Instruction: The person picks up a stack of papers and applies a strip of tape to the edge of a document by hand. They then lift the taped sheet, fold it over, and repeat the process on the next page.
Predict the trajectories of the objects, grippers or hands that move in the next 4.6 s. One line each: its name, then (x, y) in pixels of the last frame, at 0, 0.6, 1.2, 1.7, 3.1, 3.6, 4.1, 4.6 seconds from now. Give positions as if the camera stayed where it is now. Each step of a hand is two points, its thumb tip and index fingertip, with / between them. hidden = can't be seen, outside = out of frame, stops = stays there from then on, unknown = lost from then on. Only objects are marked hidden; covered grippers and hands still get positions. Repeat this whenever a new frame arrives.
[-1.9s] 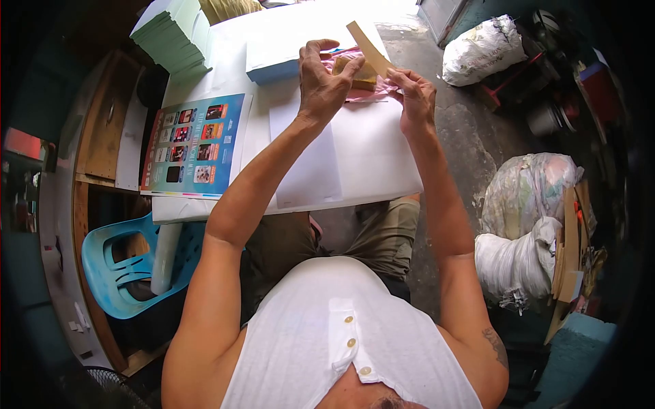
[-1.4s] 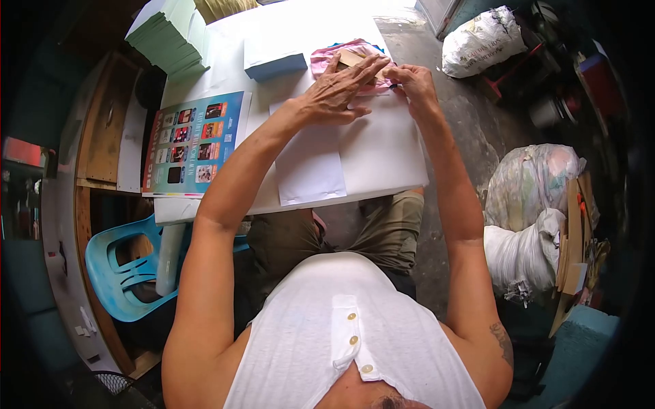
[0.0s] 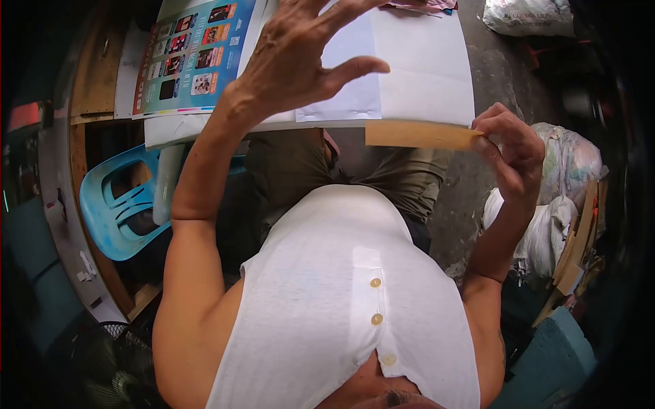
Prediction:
brown paper tape strip: (422, 135) (365, 152) (348, 129) stops
left hand: (379, 78)/(392, 2) (316, 116)/(300, 74) (300, 122)/(303, 130) (301, 120)/(301, 131) stops
right hand: (474, 141)/(478, 138) (406, 141)/(415, 142) (388, 120)/(394, 126) (384, 112)/(390, 125) stops

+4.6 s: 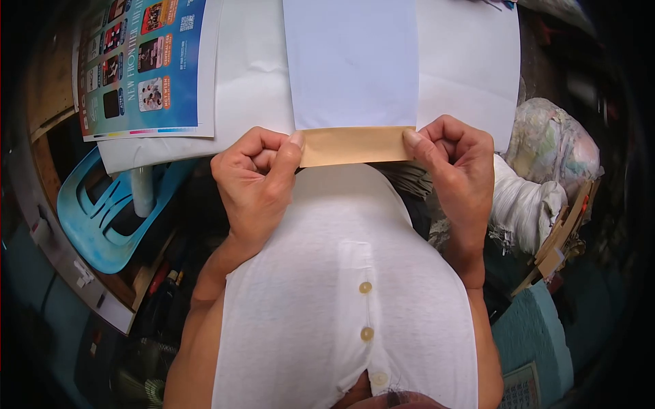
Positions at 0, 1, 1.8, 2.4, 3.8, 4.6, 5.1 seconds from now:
brown paper tape strip: (356, 145) (360, 155) (342, 130) (358, 125) (579, 153) (349, 156) (356, 149)
white paper pad with gray backing: (352, 63) (352, 63) (352, 63) (352, 63) (382, 147) (395, 69) (382, 67)
left hand: (294, 134)/(295, 157) (318, 155)/(290, 134) (349, 133)/(384, 60) (304, 89)/outside unknown
right hand: (410, 133)/(415, 153) (429, 144)/(442, 145) (384, 123)/(404, 103) (434, 132)/(454, 109) (548, 171)/(614, 184) (394, 170)/(408, 174) (399, 158)/(412, 156)

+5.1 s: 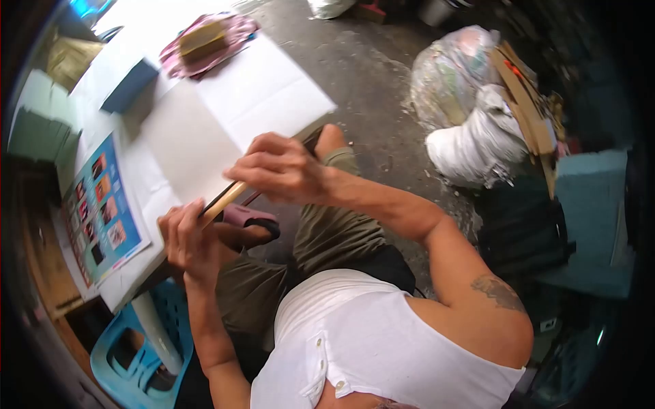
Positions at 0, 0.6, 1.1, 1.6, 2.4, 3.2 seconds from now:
brown paper tape strip: (224, 201) (227, 196) (224, 196) (218, 192) (216, 187) (217, 184)
white paper pad with gray backing: (191, 145) (177, 160) (180, 163) (178, 165) (180, 166) (187, 164)
left hand: (205, 211)/(200, 201) (210, 210)/(196, 199) (204, 212)/(181, 185) (200, 205)/(168, 178) (185, 210)/(180, 201) (186, 206)/(181, 205)
right hand: (247, 183)/(232, 171) (247, 172)/(218, 156) (249, 174)/(215, 149) (245, 173)/(209, 144) (244, 157)/(245, 155) (241, 155)/(246, 150)

